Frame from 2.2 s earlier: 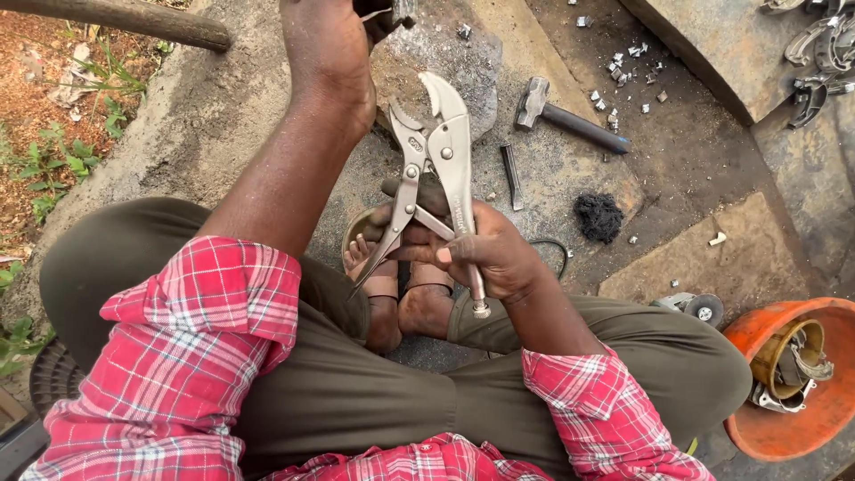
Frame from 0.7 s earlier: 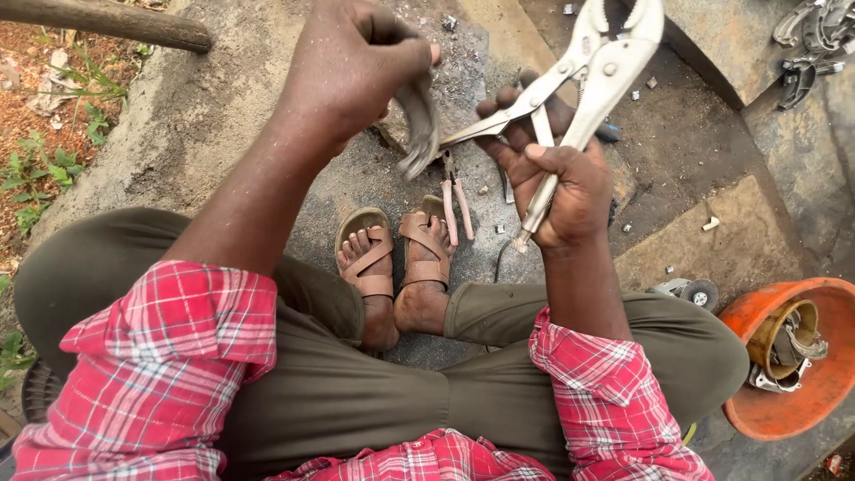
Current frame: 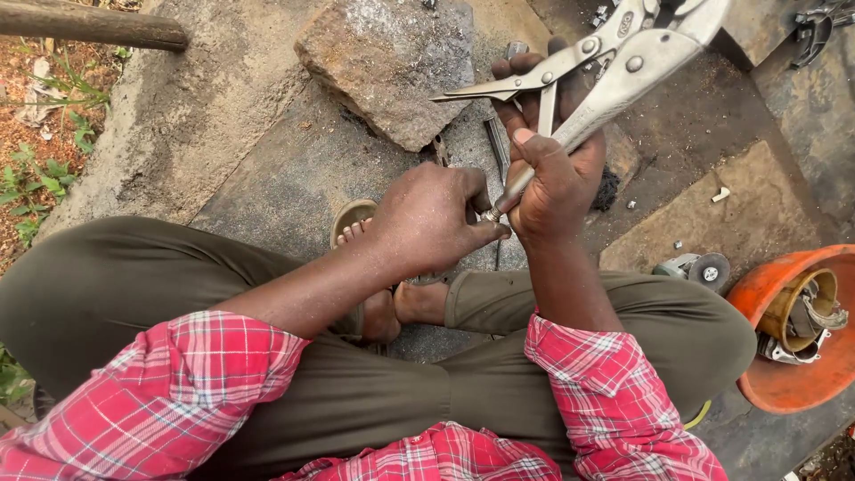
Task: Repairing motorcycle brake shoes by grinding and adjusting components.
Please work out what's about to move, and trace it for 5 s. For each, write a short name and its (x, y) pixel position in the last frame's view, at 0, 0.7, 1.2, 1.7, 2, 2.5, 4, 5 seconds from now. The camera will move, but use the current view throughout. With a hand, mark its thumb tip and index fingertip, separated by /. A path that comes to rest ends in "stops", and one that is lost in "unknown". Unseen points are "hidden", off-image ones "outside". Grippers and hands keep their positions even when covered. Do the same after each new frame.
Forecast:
silver locking pliers: (601, 87) (449, 138) (430, 138) (429, 140) (429, 143) (571, 88) (622, 115) (576, 99)
curved metal brake shoe: (377, 182) (403, 28) (419, 36) (420, 45) (424, 47) hidden (752, 26) outside
left hand: (503, 239)/(475, 220) outside/(406, 10) (378, 16)/(404, 50) (384, 22)/(394, 76) (385, 22)/(398, 77) (510, 264)/(461, 184) (476, 190)/(494, 222) (495, 232)/(450, 186)
right hand: (527, 150)/(563, 51) (445, 231)/(420, 156) (424, 206)/(409, 176) (415, 204)/(405, 179) (414, 203)/(412, 186) (523, 127)/(523, 62) (591, 88)/(590, 72) (535, 86)/(537, 80)

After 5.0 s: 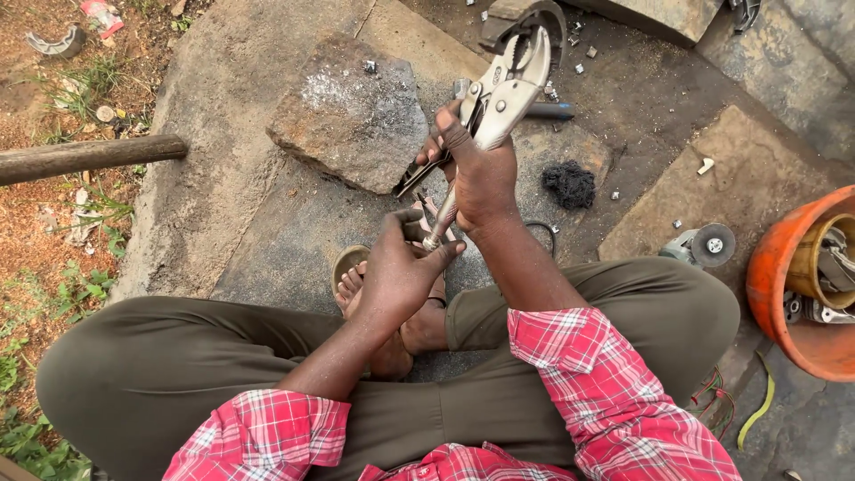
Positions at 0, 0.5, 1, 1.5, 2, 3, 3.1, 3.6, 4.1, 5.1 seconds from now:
silver locking pliers: (490, 118) (507, 115) (499, 115) (503, 116) (506, 111) (404, 139) (416, 137) (403, 105) (418, 139) (393, 129)
curved metal brake shoe: (537, 17) (551, 19) (538, 21) (544, 31) (551, 34) (422, 61) (431, 60) (437, 53) (450, 56) (447, 95)
left hand: (459, 249)/(414, 217) (431, 230)/(444, 240) (413, 211)/(436, 247) (418, 221)/(434, 250) (414, 203)/(429, 248) (417, 216)/(431, 197) (428, 208)/(440, 201) (419, 165)/(418, 190) (426, 199)/(416, 199) (415, 175)/(407, 178)
right hand: (440, 119)/(446, 112) (466, 104)/(460, 113) (460, 107)/(455, 114) (467, 103)/(458, 112) (471, 97)/(466, 112) (429, 158)/(477, 69) (439, 144)/(477, 72) (411, 153)/(429, 157) (476, 104)/(484, 48) (433, 127)/(440, 98)

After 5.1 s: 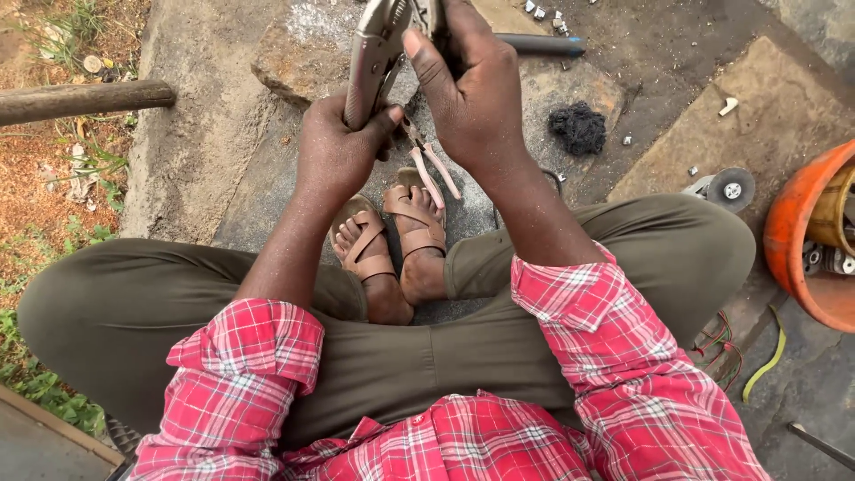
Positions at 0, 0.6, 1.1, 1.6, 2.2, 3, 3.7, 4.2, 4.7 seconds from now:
silver locking pliers: (373, 60) (379, 154) (386, 191) (475, 131) (471, 134) (472, 115) stops
curved metal brake shoe: (427, 13) (382, 112) (390, 156) (499, 99) (476, 104) (475, 88) stops
teal angle grinder: (713, 191) (713, 191) (713, 191) (713, 191) (713, 191) (725, 135) outside outside (512, 8)
pink-handled pliers: (423, 158) (423, 158) (477, 176) (543, 172) stops
left hand: (399, 113)/(392, 117) (388, 187)/(364, 166) (395, 210)/(370, 190) (481, 153)/(461, 137) (476, 152)/(469, 136) (468, 166)/(456, 132) (605, 163)/(586, 138) (606, 154)/(586, 142) (596, 159)/(583, 152)
right hand: (406, 42)/(414, 10) (632, 171)/(636, 128) (476, 198)/(492, 169) (573, 228)/(603, 206) (585, 225)/(602, 217) (687, 214)/(714, 222) (674, 93)/(646, 88) (650, 88)/(605, 96) (556, 98)/(563, 93)

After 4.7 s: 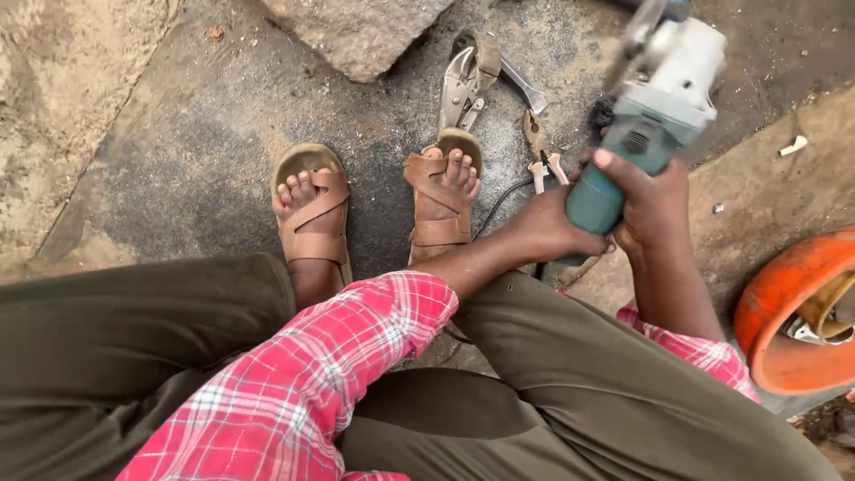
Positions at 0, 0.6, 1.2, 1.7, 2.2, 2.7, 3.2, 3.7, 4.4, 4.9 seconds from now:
teal angle grinder: (639, 134) (561, 93) (559, 92) (568, 91) (574, 92) (571, 88) (567, 81) (567, 79) (571, 82) (575, 82)
left hand: (604, 256)/(592, 213) (594, 209)/(577, 175) (583, 211)/(571, 182) (577, 212)/(568, 184) (571, 214)/(564, 185) (571, 210)/(567, 186) (575, 209)/(572, 183) (578, 207)/(573, 181) (578, 209)/(563, 170) (576, 213)/(571, 183)
right hand: (601, 158)/(614, 136) (534, 133)/(583, 89) (531, 132)/(582, 80) (534, 130)/(588, 83) (535, 129)/(588, 84) (533, 124)/(585, 76) (534, 121)/(582, 78) (533, 123)/(583, 71) (534, 120)/(585, 74) (536, 122)/(592, 77)

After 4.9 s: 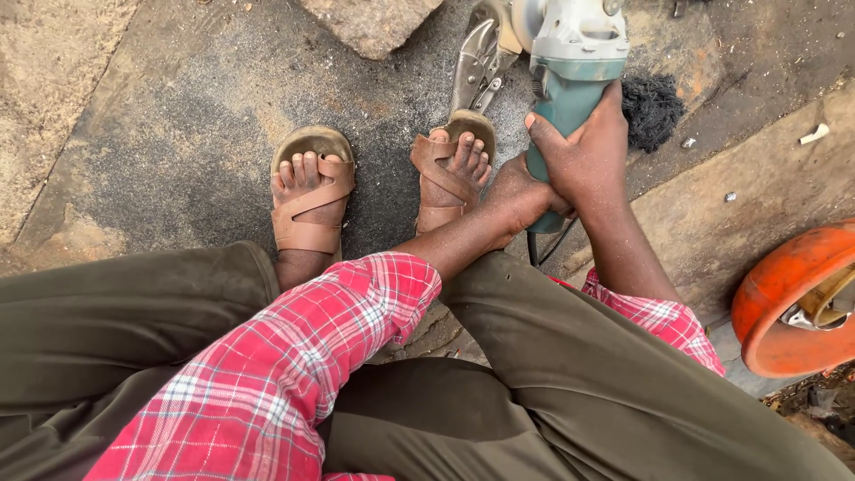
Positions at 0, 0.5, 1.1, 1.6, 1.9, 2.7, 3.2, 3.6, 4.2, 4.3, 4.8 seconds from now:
silver locking pliers: (476, 73) (476, 73) (476, 73) (476, 73) (476, 73) (476, 73) (476, 73) (476, 73) (476, 73) (476, 73) (410, 86)
curved metal brake shoe: (501, 27) (501, 27) (501, 27) (501, 27) (501, 27) (501, 27) (501, 27) (501, 27) (501, 27) (501, 27) (406, 37)
teal angle grinder: (573, 80) (571, 79) (558, 74) (555, 76) (552, 75) (570, 70) (631, 118) (623, 192) (619, 183) (616, 177) (609, 171)
large flat stone: (371, 21) (371, 21) (371, 21) (371, 21) (371, 21) (371, 21) (371, 21) outside hidden hidden hidden
left hand: (568, 214)/(563, 181) (567, 212)/(558, 173) (580, 206)/(572, 176) (584, 203)/(574, 170) (583, 203)/(577, 176) (586, 203)/(581, 182) (407, 94)/outside outside outside outside (408, 91)/(404, 90)
right hand: (530, 119)/(590, 72) (529, 120)/(588, 71) (523, 119)/(580, 63) (522, 121)/(582, 57) (524, 119)/(585, 58) (534, 113)/(590, 58) (608, 131)/(624, 105) (602, 208)/(622, 181) (593, 204)/(616, 178) (595, 195)/(614, 172) (585, 192)/(604, 162)

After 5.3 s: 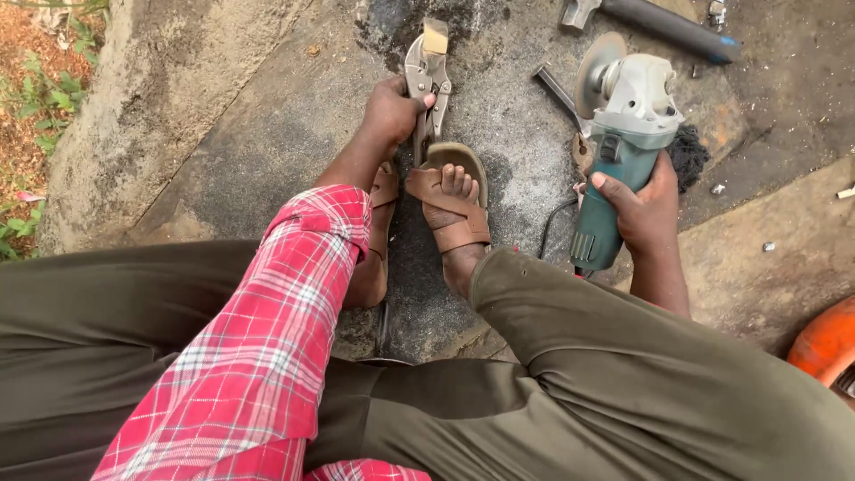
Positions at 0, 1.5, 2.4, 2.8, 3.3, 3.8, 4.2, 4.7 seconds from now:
teal angle grinder: (624, 150) (498, 62) (486, 53) (475, 47) (468, 36) (473, 28) stops
left hand: (433, 96)/(430, 88) (526, 181)/(517, 157) (514, 151)/(512, 139) (513, 148)/(510, 130) (518, 133)/(515, 116) stops
right hand: (598, 174)/(623, 140) (470, 102)/(490, 77) (463, 91)/(493, 49) (457, 85)/(483, 40) (456, 78)/(481, 28) (465, 73)/(487, 23) stops

